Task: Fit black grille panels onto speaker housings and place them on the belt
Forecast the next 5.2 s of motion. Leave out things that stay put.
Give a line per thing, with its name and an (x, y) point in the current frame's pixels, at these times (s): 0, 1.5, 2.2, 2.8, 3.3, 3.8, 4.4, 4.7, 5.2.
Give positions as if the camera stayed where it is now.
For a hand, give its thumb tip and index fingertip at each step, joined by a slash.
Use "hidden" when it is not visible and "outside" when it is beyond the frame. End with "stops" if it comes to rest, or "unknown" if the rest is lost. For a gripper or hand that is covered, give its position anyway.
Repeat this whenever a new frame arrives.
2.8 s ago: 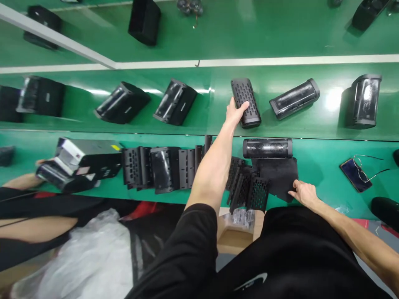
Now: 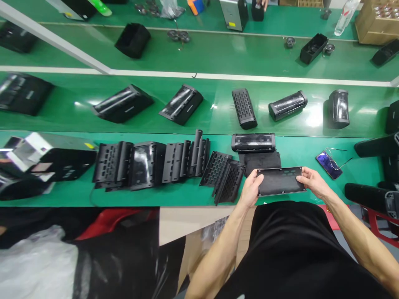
black speaker housing: (339, 109) (339, 109) (347, 113) (314, 154) (306, 159) (296, 165) (292, 165) (285, 154) (291, 162)
black perforated grille panel: (281, 181) (277, 170) (268, 180) (282, 192) (279, 183) (283, 169) (285, 169) (283, 162) (292, 172)
black fabric liner sheet: (281, 182) (280, 165) (269, 172) (279, 191) (277, 185) hidden hidden hidden hidden
left hand: (265, 174)/(265, 171) (264, 160)/(266, 154) (251, 154)/(261, 153) (247, 164)/(280, 168) (247, 170)/(281, 165) (259, 157)/(289, 149) (265, 151)/(291, 148) (251, 148)/(276, 140) (261, 165)/(263, 136)
right hand: (295, 177)/(298, 175) (317, 143)/(320, 139) (346, 116)/(369, 102) (311, 166)/(336, 147) unknown

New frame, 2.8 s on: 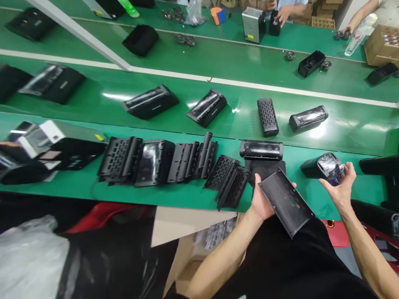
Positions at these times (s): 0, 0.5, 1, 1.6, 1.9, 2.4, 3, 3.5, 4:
black speaker housing: (322, 168) (315, 172) (305, 178) (301, 177) (295, 165) (301, 175) (303, 183) (300, 214) (299, 211)
black perforated grille panel: (286, 203) (285, 198) (286, 183) (288, 182) (288, 175) (298, 187) (297, 194) (299, 231) (299, 227)
left hand: (257, 172)/(289, 179) (257, 178)/(291, 176) (269, 166)/(299, 161) (275, 160)/(300, 160) (263, 156)/(287, 151) (274, 176)/(276, 146) (269, 191)/(272, 154) (277, 217)/(274, 184) (281, 212)/(277, 186)

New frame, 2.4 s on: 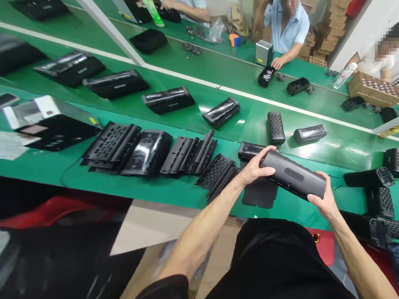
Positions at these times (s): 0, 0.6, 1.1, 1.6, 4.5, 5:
black speaker housing: (293, 176) (294, 184) (288, 215) (287, 212) (352, 150) (352, 150)
black perforated grille panel: (289, 188) (286, 194) (284, 232) (282, 229) (356, 148) (356, 148)
black perforated grille panel: (224, 183) (224, 183) (224, 183) (224, 183) (263, 199) (272, 199)
black fabric liner sheet: (259, 191) (259, 191) (259, 191) (259, 191) (264, 203) (271, 201)
left hand: (270, 172)/(273, 148) (265, 182)/(269, 155) (269, 213)/(267, 186) (272, 210)/(269, 188) unknown
right hand: (309, 195)/(318, 171) (301, 211)/(304, 174) (308, 236)/(312, 203) (303, 229)/(307, 204) (278, 189)/(280, 191) (285, 192)/(289, 188)

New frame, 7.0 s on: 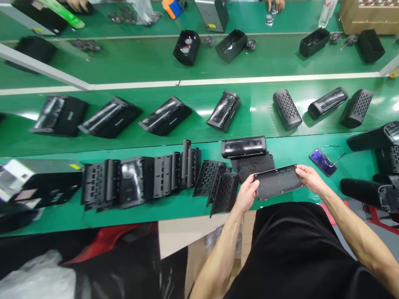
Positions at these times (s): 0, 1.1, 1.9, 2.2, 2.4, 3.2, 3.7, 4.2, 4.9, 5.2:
black speaker housing: (327, 103) hidden (309, 158) (280, 172) (273, 176) (270, 167) (276, 169) (282, 157) (287, 191) (287, 190)
black perforated grille panel: (278, 182) (254, 149) (262, 173) (259, 181) (265, 190) (261, 178) (273, 185) (291, 180) (286, 206) (286, 203)
black fabric liner sheet: (278, 183) (255, 153) (264, 171) hidden hidden hidden hidden hidden hidden hidden
left hand: (260, 181)/(262, 174) (243, 144)/(268, 143) (246, 172)/(269, 161) (258, 182)/(270, 164) (256, 187)/(268, 163) (262, 173)/(267, 156) (249, 175)/(247, 135) (262, 176)/(273, 163) (264, 193)/(261, 169) (268, 188)/(265, 168)

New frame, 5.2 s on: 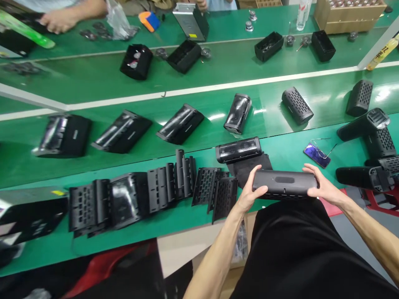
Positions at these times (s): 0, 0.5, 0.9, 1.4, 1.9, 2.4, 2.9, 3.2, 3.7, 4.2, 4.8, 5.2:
black speaker housing: (285, 184) (280, 170) (274, 112) (283, 104) stops
black perforated grille panel: (285, 196) (279, 178) (275, 110) (285, 102) stops
black perforated grille panel: (225, 198) (225, 198) (225, 198) (230, 198) (226, 203) (260, 183) (270, 184) (271, 185) (272, 183) (272, 180) (271, 176) (270, 187)
black fabric liner sheet: (246, 169) (246, 169) (246, 169) (246, 169) (254, 175) (258, 198) (262, 193) (266, 192) (269, 187) (269, 181) (266, 175) (262, 182)
left hand: (266, 184)/(262, 166) (263, 174)/(257, 155) (209, 174)/(208, 179) (219, 216)/(214, 224) (216, 223)/(220, 230) (244, 194)/(248, 188) (252, 191)/(251, 182) (253, 191)/(253, 182) (253, 186)/(254, 178) (255, 182)/(255, 175) (254, 179)/(254, 172) (251, 166)/(269, 170)
right hand: (303, 191)/(303, 169) (298, 190)/(300, 167) (288, 122)/(285, 126) (286, 134)/(292, 135) (281, 170)/(283, 171) (259, 188)/(260, 176) (279, 175)/(284, 165) (278, 174)/(289, 174) (283, 172)/(289, 172) (284, 169)/(290, 170) (284, 160)/(289, 167) (273, 161)/(278, 162)

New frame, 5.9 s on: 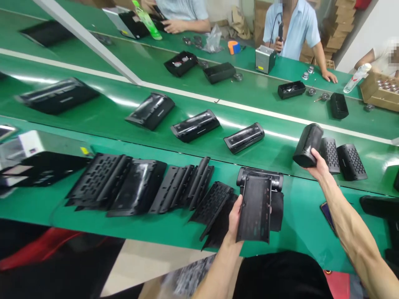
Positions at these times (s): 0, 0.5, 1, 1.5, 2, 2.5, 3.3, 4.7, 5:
black speaker housing: (308, 145) (327, 209) (294, 233) (294, 230) (306, 234) (317, 226) (308, 242) (305, 256) (301, 257)
black perforated grille panel: (255, 208) (280, 213) (282, 231) (281, 229) (298, 238) (307, 238) (302, 255) (300, 274) (296, 273)
black fabric liner sheet: (255, 208) (280, 213) hidden hidden hidden hidden hidden hidden hidden
left hand: (241, 194)/(266, 196) (263, 201)/(290, 200) (276, 225)/(294, 206) (279, 221)/(288, 202) (278, 228)/(274, 177) (278, 219)/(290, 205) (279, 241)/(274, 203) (283, 262)/(276, 223) unknown
right hand: (312, 149)/(310, 152) (339, 223)/(329, 188) (298, 243)/(313, 197) (301, 249)/(318, 204) (317, 258)/(333, 222) (322, 268)/(334, 206) (323, 264)/(328, 224) (323, 276)/(322, 240) (321, 272)/(319, 243)

